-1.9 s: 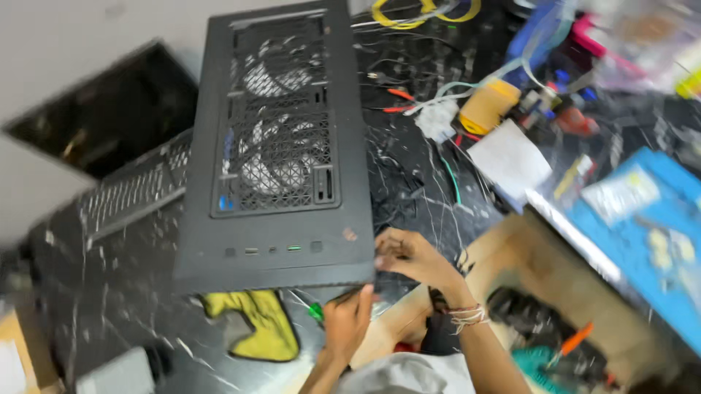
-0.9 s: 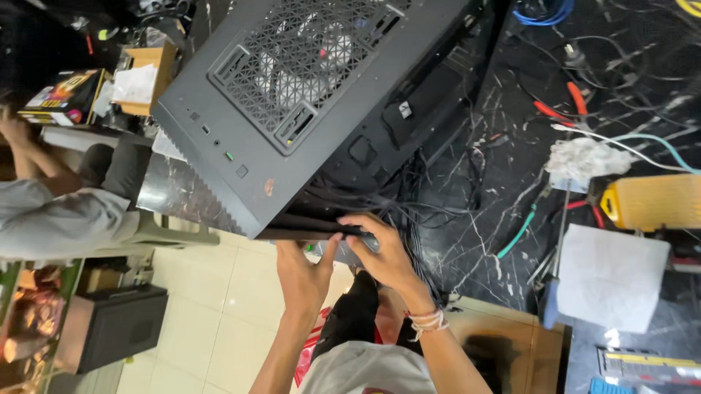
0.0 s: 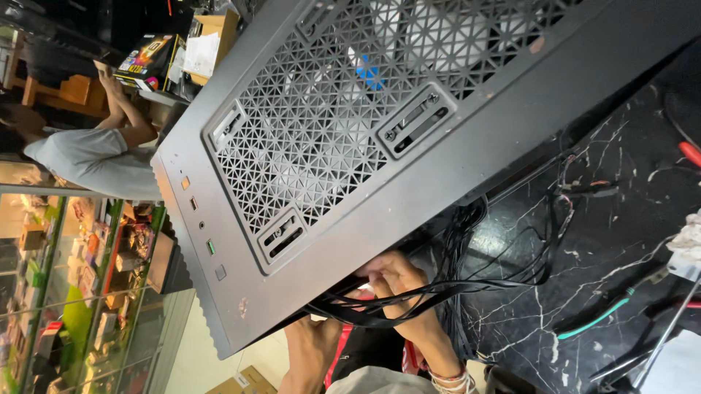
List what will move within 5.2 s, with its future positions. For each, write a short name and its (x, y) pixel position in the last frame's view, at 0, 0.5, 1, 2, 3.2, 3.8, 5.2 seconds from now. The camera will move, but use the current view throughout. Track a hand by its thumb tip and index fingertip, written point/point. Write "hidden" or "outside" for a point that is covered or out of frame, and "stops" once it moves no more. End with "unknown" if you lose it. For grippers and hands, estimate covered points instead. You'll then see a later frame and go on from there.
black computer case: (372, 153) (384, 143) (410, 113) (533, 153) (406, 146) (400, 139) (404, 148)
black slotted case front panel: (193, 260) (211, 241) (261, 209) (392, 236) (263, 227) (261, 228) (271, 225)
left hand: (346, 307)/(345, 286) (352, 299)/(342, 297) (332, 307)/(316, 299) (346, 204)/(356, 212) (322, 203)/(366, 224) (319, 205)/(361, 225) (325, 206)/(365, 233)
right hand: (373, 278)/(368, 278) (357, 303)/(350, 284) (348, 310)/(360, 279) (205, 260)/(193, 243) (162, 195)/(143, 138) (172, 214)/(156, 138) (170, 204)/(156, 128)

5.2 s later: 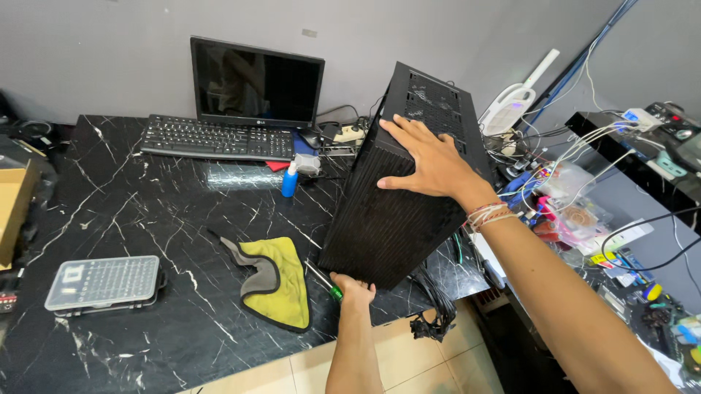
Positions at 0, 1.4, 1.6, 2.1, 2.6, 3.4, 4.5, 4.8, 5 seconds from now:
black computer case: (407, 170) (403, 166) (401, 166) (397, 168) (397, 168) (397, 167) (456, 194) (460, 207) (461, 212)
black slotted case front panel: (389, 224) (387, 218) (386, 216) (384, 217) (386, 216) (385, 217) (441, 248) (439, 263) (436, 273)
left hand: (329, 273)/(356, 287) (327, 269)/(346, 274) (326, 269)/(347, 273) (324, 267)/(345, 283) (322, 269)/(345, 277) (322, 263)/(338, 272) (343, 250)/(339, 269) (340, 247)/(334, 255) (337, 246)/(332, 256)
right hand: (378, 192)/(383, 130) (381, 139)/(368, 123) (379, 132)/(366, 125) (375, 130)/(362, 126) (369, 123)/(363, 131) (362, 133)/(365, 134) (500, 183)/(492, 171) (525, 208)/(536, 184) (535, 231)/(549, 201)

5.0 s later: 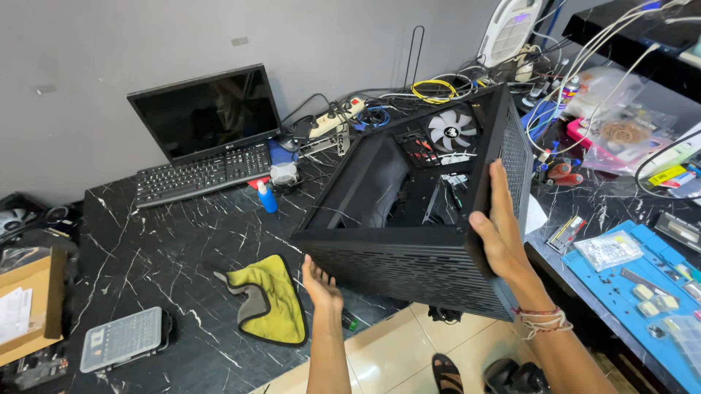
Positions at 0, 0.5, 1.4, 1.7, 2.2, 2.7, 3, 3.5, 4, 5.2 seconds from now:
black computer case: (416, 197) (420, 209) (426, 214) (424, 210) (419, 208) (417, 199) (416, 195) (419, 193) (418, 190) (424, 201)
black slotted case front panel: (400, 270) (401, 275) (413, 280) (410, 279) (411, 276) (389, 261) (384, 257) (390, 259) (371, 318) (318, 354)
left hand: (308, 258)/(315, 262) (309, 242)/(312, 248) (340, 243)/(312, 242) (333, 246)/(314, 241) (313, 231)/(314, 244) (316, 231)/(309, 235) (303, 230)/(310, 234) (315, 230)/(313, 244) (321, 251)/(322, 263) (236, 257)/(236, 275)
right hand: (473, 217)/(497, 169) (505, 245)/(523, 207) (493, 261)/(519, 227) (489, 249)/(527, 228) (339, 212)/(334, 207) (314, 205)/(321, 210) (318, 200)/(322, 212) (317, 200)/(321, 212) (317, 195)/(322, 207) (398, 384)/(408, 372)

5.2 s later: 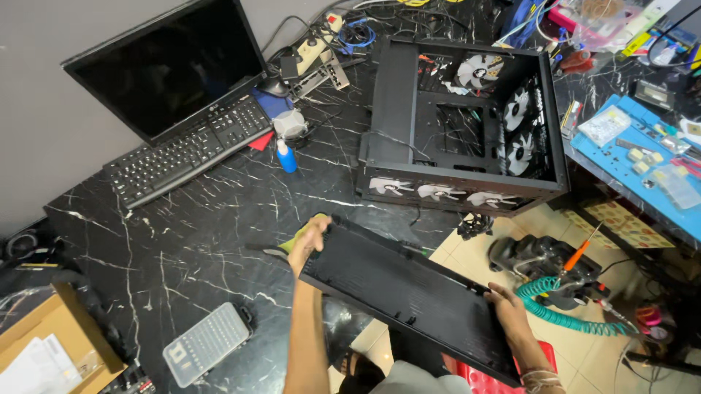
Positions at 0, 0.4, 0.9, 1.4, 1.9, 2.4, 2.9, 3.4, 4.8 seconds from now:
black slotted case front panel: (407, 298) (396, 288) (326, 278) (319, 272) stops
thin black fan cable: (403, 142) (403, 142) (403, 142) (403, 142) (403, 142) (410, 156) (480, 154) (476, 162) (462, 131)
left hand: (312, 237)/(319, 255) (338, 255)/(317, 234) (290, 250)/(261, 221) (346, 265)/(334, 272) (426, 242)/(426, 234) (420, 168)/(414, 165) (494, 152)/(477, 150) (463, 167)/(459, 145) (407, 129)/(398, 119)
right hand: (487, 297)/(487, 285) (491, 281)/(489, 272) (409, 287)/(417, 279) (421, 287)/(415, 291) (455, 280)/(458, 275) (479, 248)/(477, 246) (493, 200)/(487, 195) (510, 144)/(494, 157) (500, 150)/(500, 150)

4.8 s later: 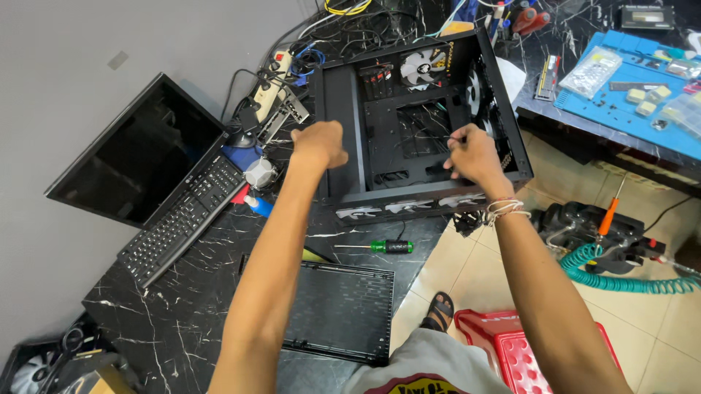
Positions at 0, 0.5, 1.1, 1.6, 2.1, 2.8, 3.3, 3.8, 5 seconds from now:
thin black fan cable: (405, 142) (427, 127) (436, 135) (433, 134) (430, 150) (411, 169) (407, 179) (409, 178) (399, 186)
left hand: (343, 161)/(336, 152) (408, 127)/(409, 122) (418, 158)/(419, 127) (420, 151)/(436, 110) (430, 150)/(431, 154) (396, 196)/(390, 187) (393, 210)/(396, 194) (400, 212)/(400, 198) (398, 188)/(401, 201)
right hand: (444, 154)/(445, 153) (461, 135)/(459, 134) (470, 108)/(461, 109) (432, 137)/(433, 133) (435, 145)/(428, 146) (426, 161)/(425, 149) (418, 184)/(419, 179) (420, 184)/(420, 184) (416, 217)/(419, 218)

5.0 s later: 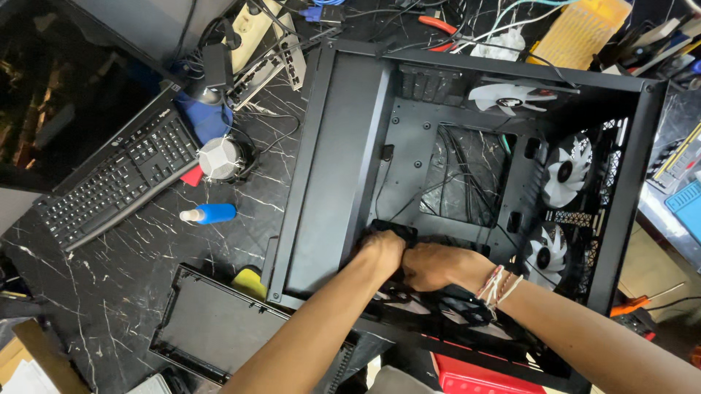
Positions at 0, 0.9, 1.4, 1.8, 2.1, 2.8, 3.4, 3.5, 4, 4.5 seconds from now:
thin black fan cable: (403, 235) (401, 235) (404, 249) (404, 246) (405, 246) (407, 246) stops
left hand: (402, 230)/(400, 245) (401, 245)/(404, 253) (395, 246)/(400, 257) (395, 260)/(395, 257) (385, 276)/(392, 267) (384, 272)/(386, 268) (361, 301)/(361, 303) (361, 303)/(361, 306) (403, 267)/(402, 274) (412, 266)/(409, 277)

